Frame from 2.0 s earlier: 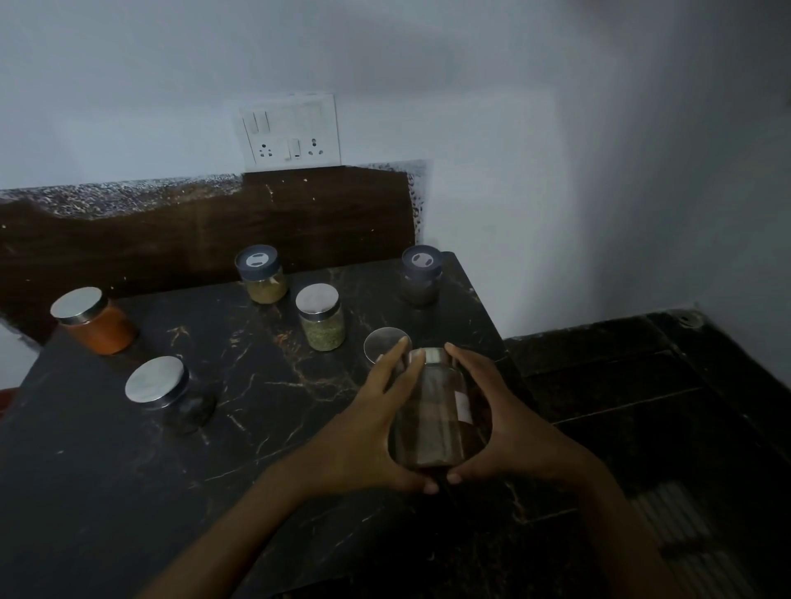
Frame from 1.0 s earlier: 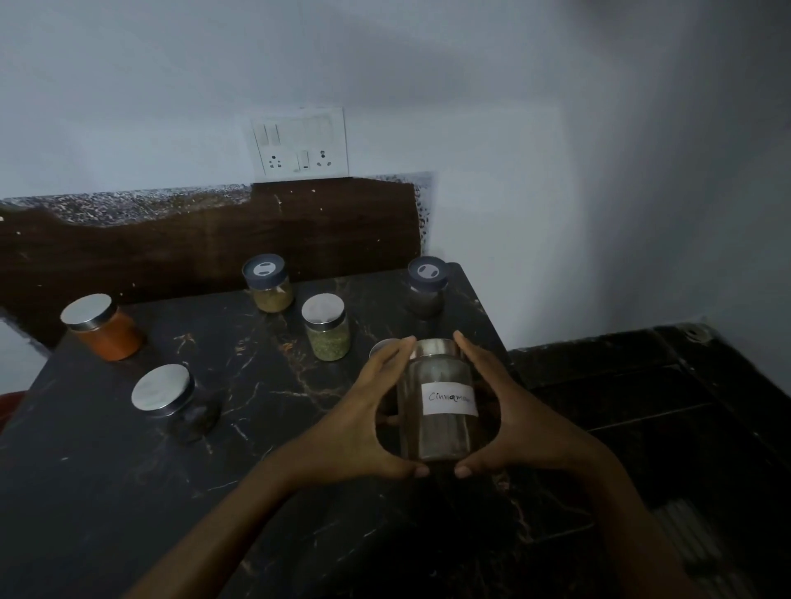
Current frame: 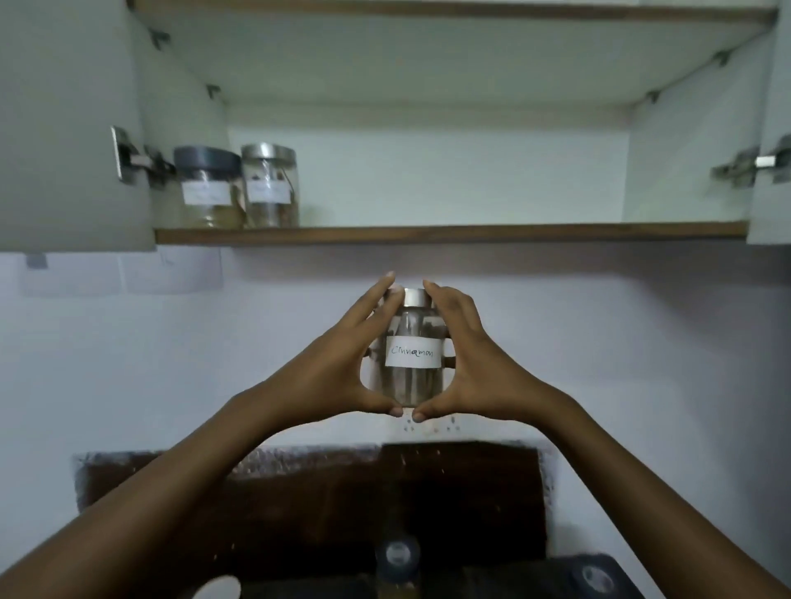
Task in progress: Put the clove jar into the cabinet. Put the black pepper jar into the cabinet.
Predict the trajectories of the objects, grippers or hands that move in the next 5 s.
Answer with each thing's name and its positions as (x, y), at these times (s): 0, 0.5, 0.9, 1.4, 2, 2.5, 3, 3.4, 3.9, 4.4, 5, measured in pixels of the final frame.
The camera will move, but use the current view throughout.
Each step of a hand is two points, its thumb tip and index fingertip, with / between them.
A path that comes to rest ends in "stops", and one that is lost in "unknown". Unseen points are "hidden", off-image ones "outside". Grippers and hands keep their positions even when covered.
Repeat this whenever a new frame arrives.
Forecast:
cinnamon jar with steel lid: (413, 348) (325, 174) (326, 184) stops
left hand: (407, 410)/(406, 280) (309, 246)/(271, 181) (316, 273)/(289, 209) (317, 279)/(292, 211) (300, 400)/(299, 352) outside outside outside outside outside outside
right hand: (407, 414)/(423, 279) (325, 234)/(343, 112) (327, 230)/(337, 137) (302, 216)/(330, 136) (339, 363)/(346, 323) outside outside outside outside outside outside

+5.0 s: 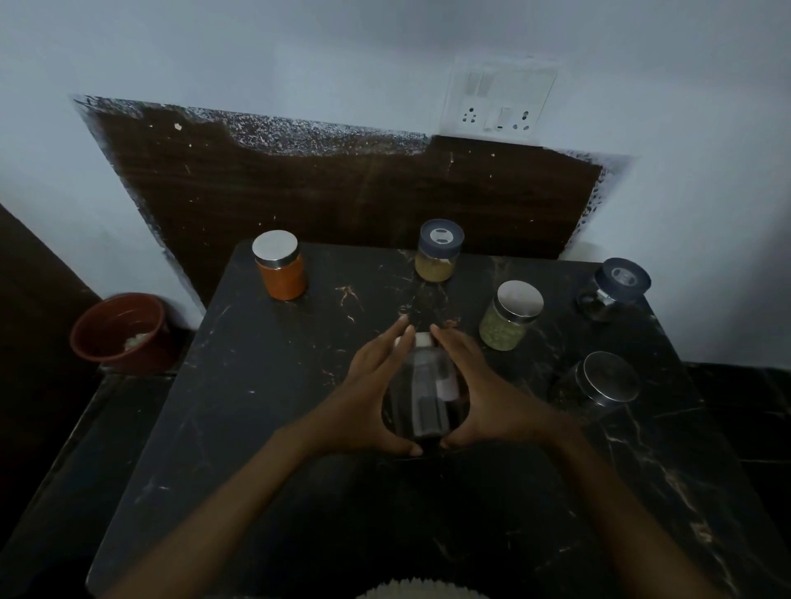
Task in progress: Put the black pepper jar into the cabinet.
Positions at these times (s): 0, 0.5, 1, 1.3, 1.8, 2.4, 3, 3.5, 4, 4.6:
black pepper jar with steel lid: (426, 387) (432, 381) (434, 371) (434, 369) (439, 351) (526, 4) hidden hidden outside hidden
left hand: (423, 449)/(414, 324) (430, 449)/(416, 317) (429, 433)/(415, 312) (434, 430)/(424, 308) (436, 416)/(425, 287) (503, 145)/outside unknown
right hand: (434, 443)/(432, 324) (442, 442)/(437, 318) (451, 439)/(448, 306) (437, 433)/(443, 303) (445, 413)/(452, 288) (497, 146)/outside unknown

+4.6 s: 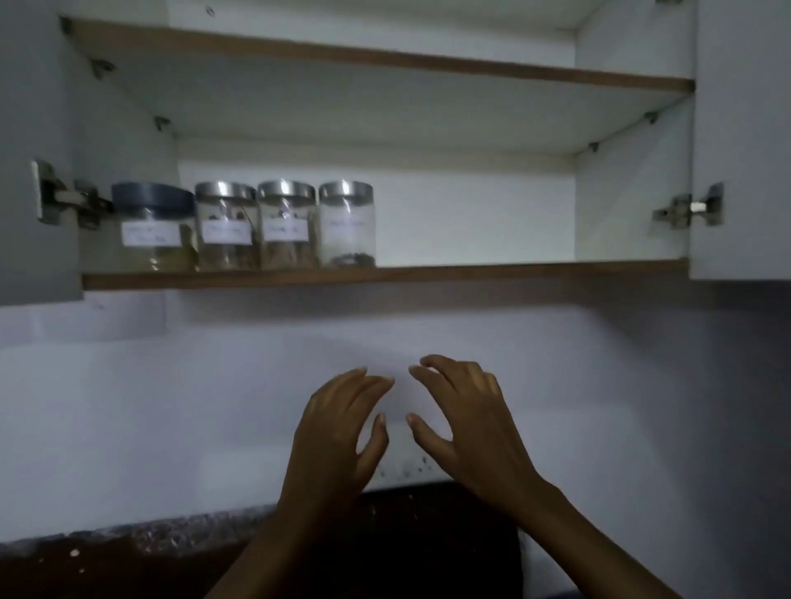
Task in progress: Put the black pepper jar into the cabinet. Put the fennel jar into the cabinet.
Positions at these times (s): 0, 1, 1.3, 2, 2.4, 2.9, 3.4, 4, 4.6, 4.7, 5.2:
left hand: (384, 412)/(389, 380) outside outside outside outside outside outside outside outside outside outside
right hand: (407, 411)/(407, 372) outside outside outside outside outside outside outside outside outside outside

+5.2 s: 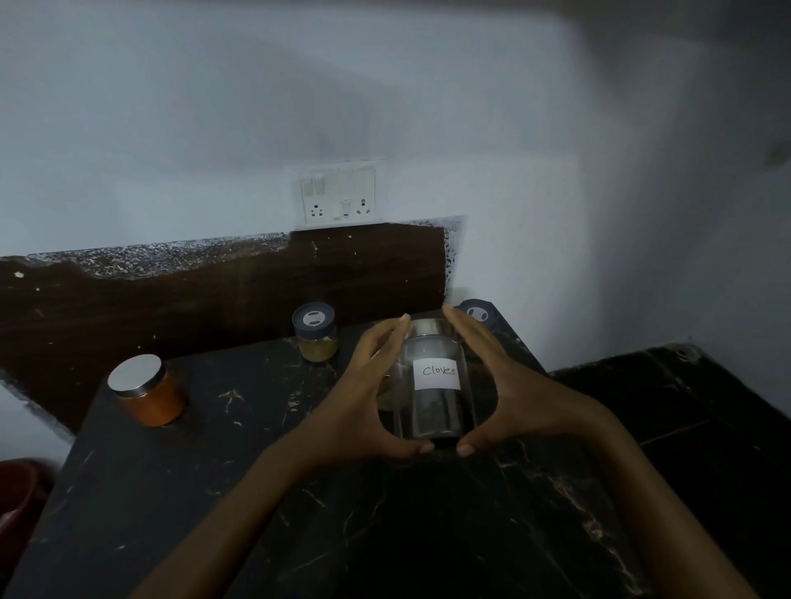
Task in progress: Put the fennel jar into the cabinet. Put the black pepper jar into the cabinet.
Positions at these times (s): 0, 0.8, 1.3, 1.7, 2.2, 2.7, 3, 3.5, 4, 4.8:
clove jar with steel lid: (433, 380) outside outside outside outside outside stops
left hand: (432, 446)/(408, 311) (387, 98)/outside outside outside outside (278, 24)/outside (332, 243)/(336, 187) (367, 385)/(379, 346) (363, 406)/(376, 354) (388, 421)/(367, 298)
right hand: (450, 448)/(448, 311) (401, 94)/outside outside outside outside outside (347, 225)/(343, 199) (389, 370)/(390, 336) (376, 376)/(393, 345) (401, 334)/(394, 293)

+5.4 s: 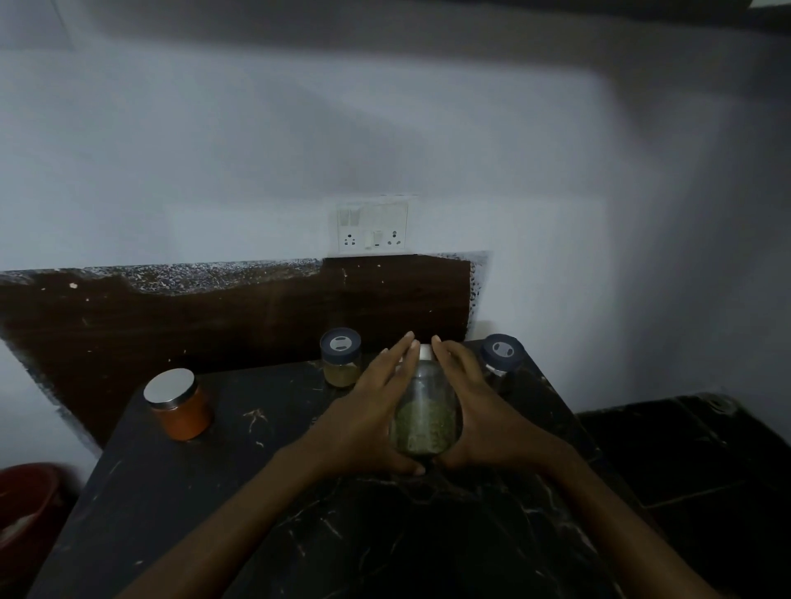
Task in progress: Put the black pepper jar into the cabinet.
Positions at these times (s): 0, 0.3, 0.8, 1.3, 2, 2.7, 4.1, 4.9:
green fennel jar with steel lid: (425, 401) (427, 401) (433, 395) (431, 391) (441, 376) (462, 142) outside outside
left hand: (435, 467)/(418, 332) (430, 464)/(412, 337) (437, 461)/(416, 324) (443, 460)/(426, 320) (439, 445)/(421, 302) (453, 234)/(447, 40) (375, 14)/outside (405, 9)/outside
right hand: (419, 462)/(432, 333) (442, 472)/(446, 328) (448, 467)/(457, 317) (439, 465)/(443, 317) (456, 448)/(462, 295) (472, 223)/(488, 39) outside outside

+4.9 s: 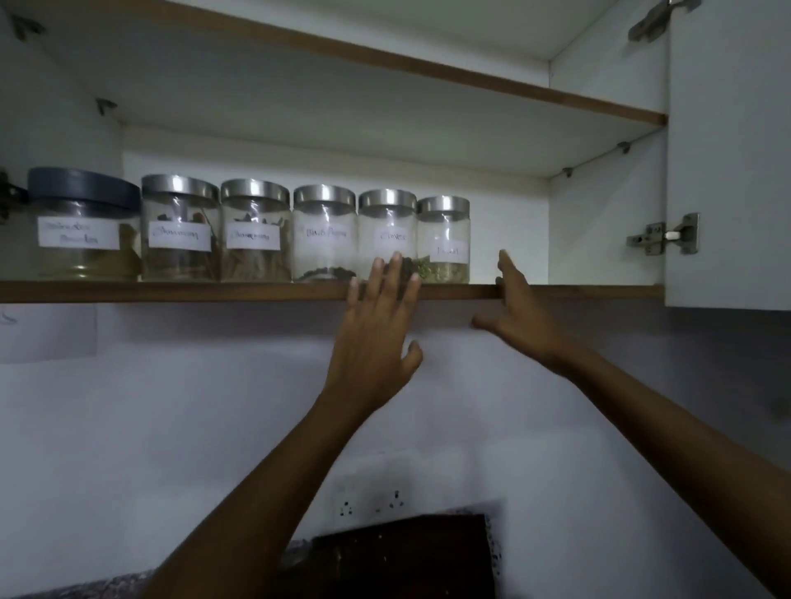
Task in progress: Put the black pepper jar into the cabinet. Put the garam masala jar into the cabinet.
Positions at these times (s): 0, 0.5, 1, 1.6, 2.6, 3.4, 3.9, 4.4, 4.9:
left hand: (419, 341)/(413, 270) (549, 540)/(549, 485) outside outside outside outside outside outside outside
right hand: (465, 320)/(498, 250) (559, 522)/(544, 479) outside outside outside outside outside outside outside

